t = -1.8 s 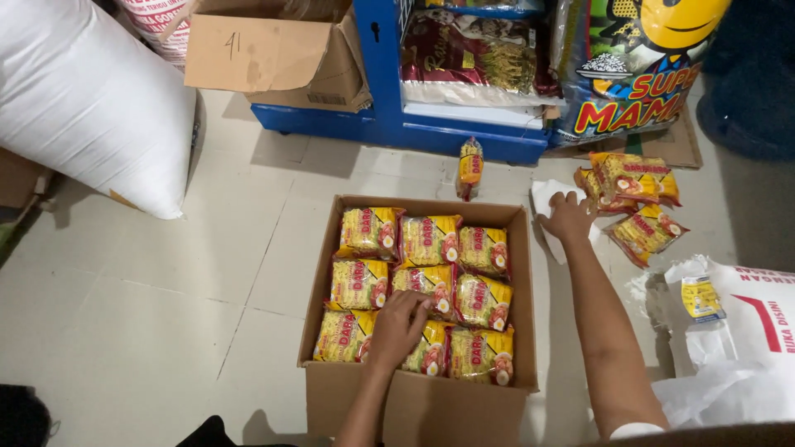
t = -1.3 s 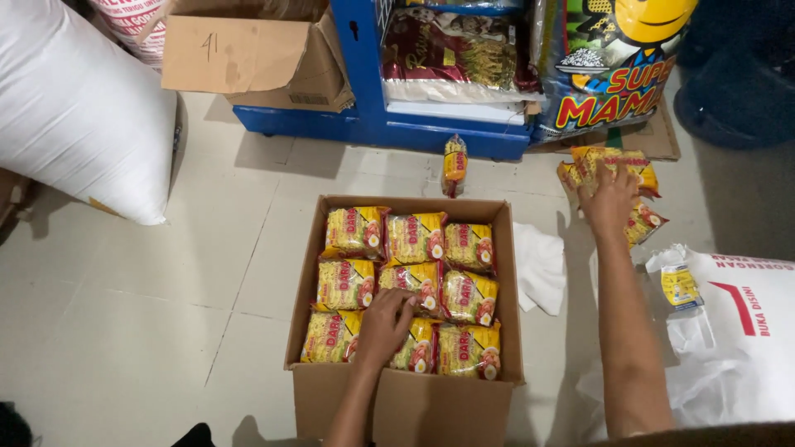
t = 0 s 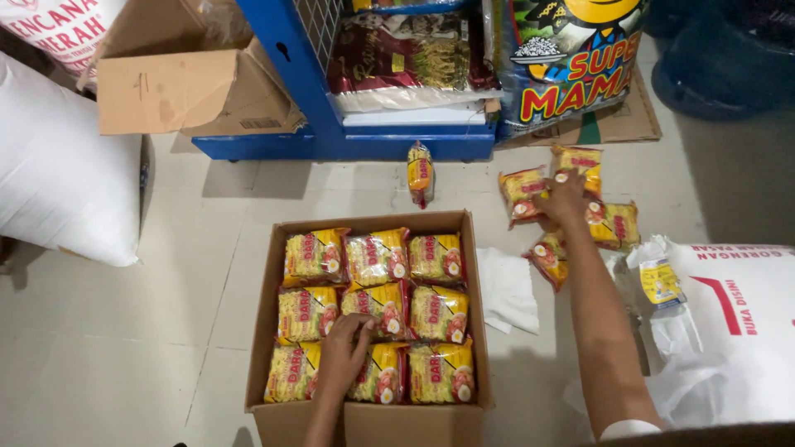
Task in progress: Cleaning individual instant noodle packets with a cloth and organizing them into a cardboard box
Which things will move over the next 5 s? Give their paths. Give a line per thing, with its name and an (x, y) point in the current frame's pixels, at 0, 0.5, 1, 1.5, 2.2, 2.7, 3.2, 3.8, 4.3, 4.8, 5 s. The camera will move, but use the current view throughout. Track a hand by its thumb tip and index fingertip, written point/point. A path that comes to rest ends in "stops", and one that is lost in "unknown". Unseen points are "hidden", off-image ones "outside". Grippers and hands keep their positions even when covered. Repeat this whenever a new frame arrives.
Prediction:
cardboard box of noodle packets: (370, 323) (370, 323) (370, 323) (338, 317) (365, 327) (373, 321) (363, 333) (387, 314) (371, 334) (361, 326) (370, 319)
yellow instant noodle packet: (524, 195) (459, 293) stops
yellow instant noodle packet: (571, 205) (522, 250) (498, 295) (381, 439) stops
yellow instant noodle packet: (578, 168) (593, 248) (507, 374) stops
left hand: (372, 324)/(379, 322) (362, 326)/(369, 320) (349, 328)/(354, 323) (361, 337)/(360, 319) (328, 361)/(317, 335) (354, 362)/(347, 331) (334, 389)/(334, 362) (282, 359)/(268, 344) (279, 373)/(279, 365) (235, 383)/(269, 368) (211, 369)/(255, 344)
right hand: (530, 198)/(544, 182) (534, 225)/(559, 204) (498, 296)/(499, 286) (397, 354)/(408, 343) (462, 356)/(465, 333) (398, 363)/(412, 318) (457, 383)/(487, 364) (506, 364)/(530, 361) (466, 401)/(509, 374) (516, 396)/(507, 375) (500, 390)/(504, 363)

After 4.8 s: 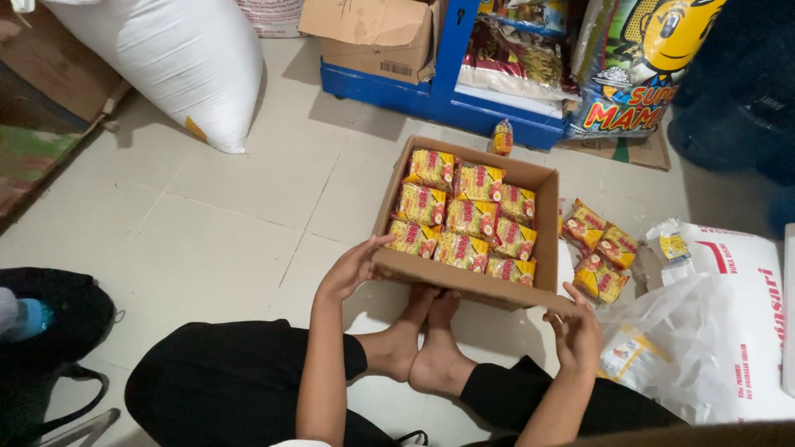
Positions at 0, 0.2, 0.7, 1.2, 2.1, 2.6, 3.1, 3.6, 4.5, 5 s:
white cloth: (565, 267) (565, 267) (565, 267) (565, 267) (571, 275) (721, 253) hidden hidden (569, 267) (569, 282)
left hand: (374, 237)/(394, 239) (355, 224)/(380, 221) (347, 228)/(360, 225) (366, 257)/(356, 252) (386, 279)/(370, 265) (378, 281)/(369, 262) (382, 277)/(366, 262) (385, 282)/(367, 266) (380, 278)/(365, 266) (377, 276)/(364, 265)
right hand: (579, 297)/(568, 288) (563, 296)/(567, 279) (576, 307)/(578, 299) (556, 287)/(555, 287) (570, 302)/(569, 303) (700, 260)/(744, 253) (559, 254)/(564, 244) (546, 267)/(545, 258) (554, 278)/(555, 284) (577, 261)/(572, 276)

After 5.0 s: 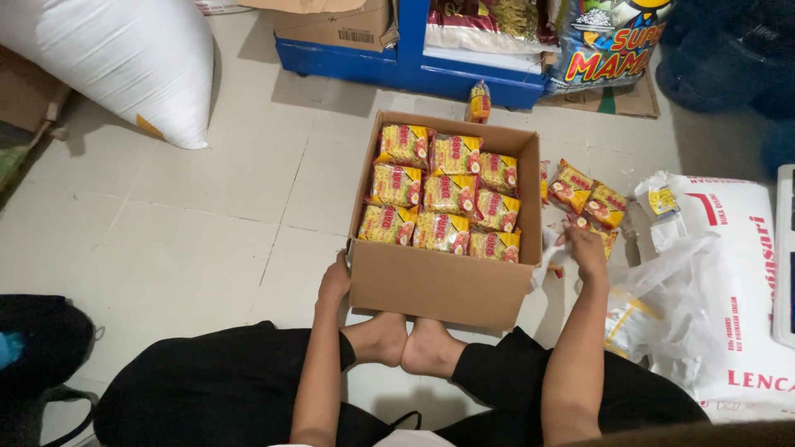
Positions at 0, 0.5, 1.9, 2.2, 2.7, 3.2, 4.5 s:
white cloth: (551, 252) (554, 245) (558, 232) (555, 225) (568, 183) (503, 299) (428, 229)
yellow instant noodle packet: hidden hidden hidden hidden (517, 164) (469, 298) (406, 222)
left hand: (358, 263)/(345, 251) (358, 259)/(345, 252) (345, 253)/(326, 242) (309, 256)/(305, 240) (348, 174)/(350, 162) (370, 296)/(368, 285) (429, 232)/(415, 193)
right hand: (563, 225)/(558, 241) (567, 247)/(570, 239) (548, 236)/(552, 235) (531, 240)/(548, 230) (519, 177)/(523, 136) (485, 303)/(464, 252) (420, 227)/(426, 183)

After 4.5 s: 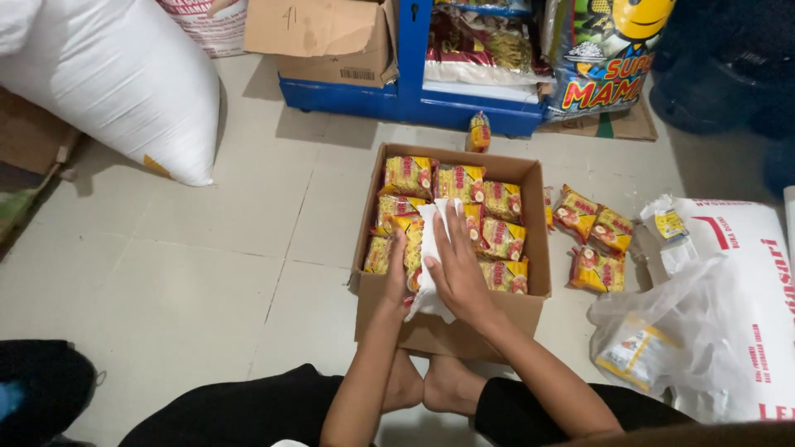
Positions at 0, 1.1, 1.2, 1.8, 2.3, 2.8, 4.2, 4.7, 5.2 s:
white cloth: (434, 258) (433, 257) (421, 252) (492, 303) (504, 256) (667, 251) (453, 276) (460, 285) (477, 303)
yellow instant noodle packet: (411, 252) (406, 264) (399, 253) (456, 302) (451, 286) (444, 269) (441, 296) (441, 299) (445, 274)
left hand: (434, 260)/(418, 221) (401, 233)/(405, 234) (402, 262)/(390, 249) (454, 271)/(472, 278) (424, 251)/(462, 252) (411, 229)/(452, 243) (459, 281)/(447, 268) (461, 289)/(452, 275) (422, 250)/(430, 259)
right hand: (425, 257)/(430, 212) (425, 273)/(422, 231) (397, 311)/(391, 256) (466, 245)/(464, 246) (470, 249)/(470, 232) (502, 268)/(521, 225) (447, 268)/(450, 254) (460, 261)/(459, 258) (479, 279)/(475, 275)

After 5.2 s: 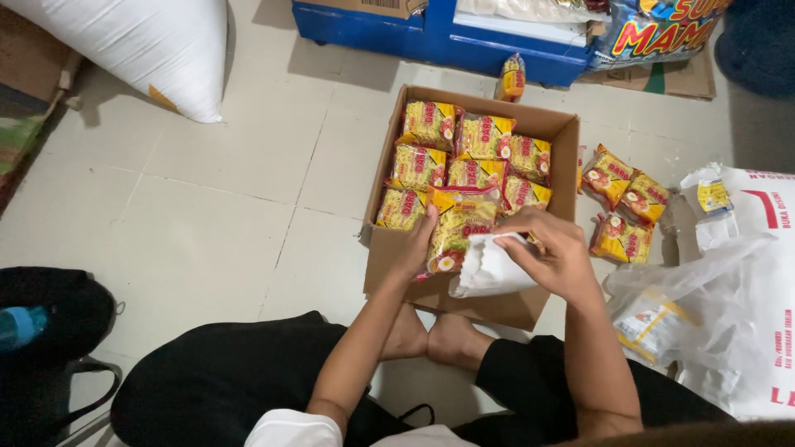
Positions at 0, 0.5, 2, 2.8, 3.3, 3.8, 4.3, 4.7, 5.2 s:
white cloth: (492, 264) (472, 265) (477, 261) (481, 272) (478, 272) (477, 265) (474, 270) (473, 274) (475, 279)
left hand: (438, 204)/(445, 213) (473, 222)/(457, 214) (467, 230)/(459, 200) (469, 250)/(462, 208) (466, 251)/(459, 200) (466, 240)/(453, 195) (467, 253)/(457, 199) (462, 246)/(461, 209) (463, 232)/(460, 201)
right hand: (497, 239)/(493, 235) (467, 228)/(470, 221) (475, 220)/(477, 217) (469, 234)/(470, 229) (478, 233)/(482, 230) (470, 240)/(470, 236) (467, 235)/(464, 227) (461, 238)/(467, 229) (470, 225)/(479, 226)

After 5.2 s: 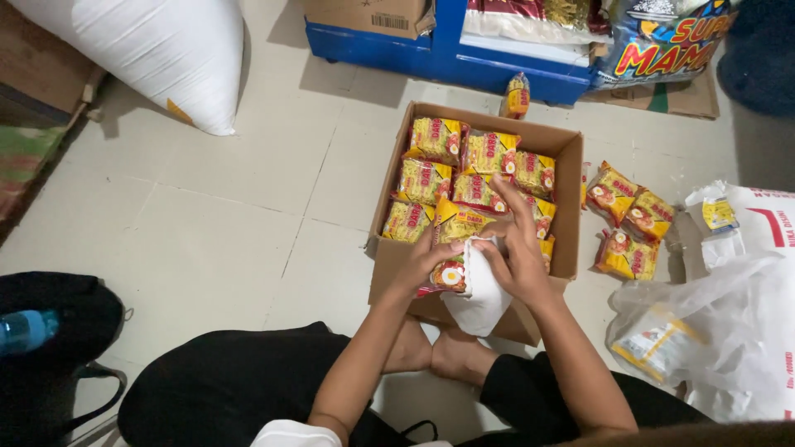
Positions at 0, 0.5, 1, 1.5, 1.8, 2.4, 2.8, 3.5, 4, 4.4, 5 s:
white cloth: (479, 292) (480, 289) (482, 284) (477, 282) (478, 285) (524, 245) (560, 181) (525, 188) (557, 191) (420, 222) (427, 229)
yellow instant noodle packet: (457, 245) (457, 246) (457, 247) (461, 249) (462, 247) (445, 226) (429, 216) (441, 224) (444, 228) (427, 253) (430, 256)
left hand: (468, 245)/(465, 215) (468, 257)/(469, 223) (480, 255)/(468, 223) (477, 258)/(463, 221) (483, 250)/(465, 216) (450, 225)/(432, 202) (435, 215)/(419, 196) (449, 205)/(422, 201) (426, 188)/(429, 196) (430, 194)/(429, 203) (409, 210)/(403, 211)
right hand: (475, 239)/(484, 239) (473, 241)/(479, 237) (479, 236)/(478, 236) (470, 243)/(472, 240) (474, 240)/(475, 237) (555, 207)/(566, 203) (568, 145)/(558, 124) (565, 146)/(559, 146) (545, 134)/(536, 125) (485, 181)/(469, 163) (478, 223)/(474, 219)

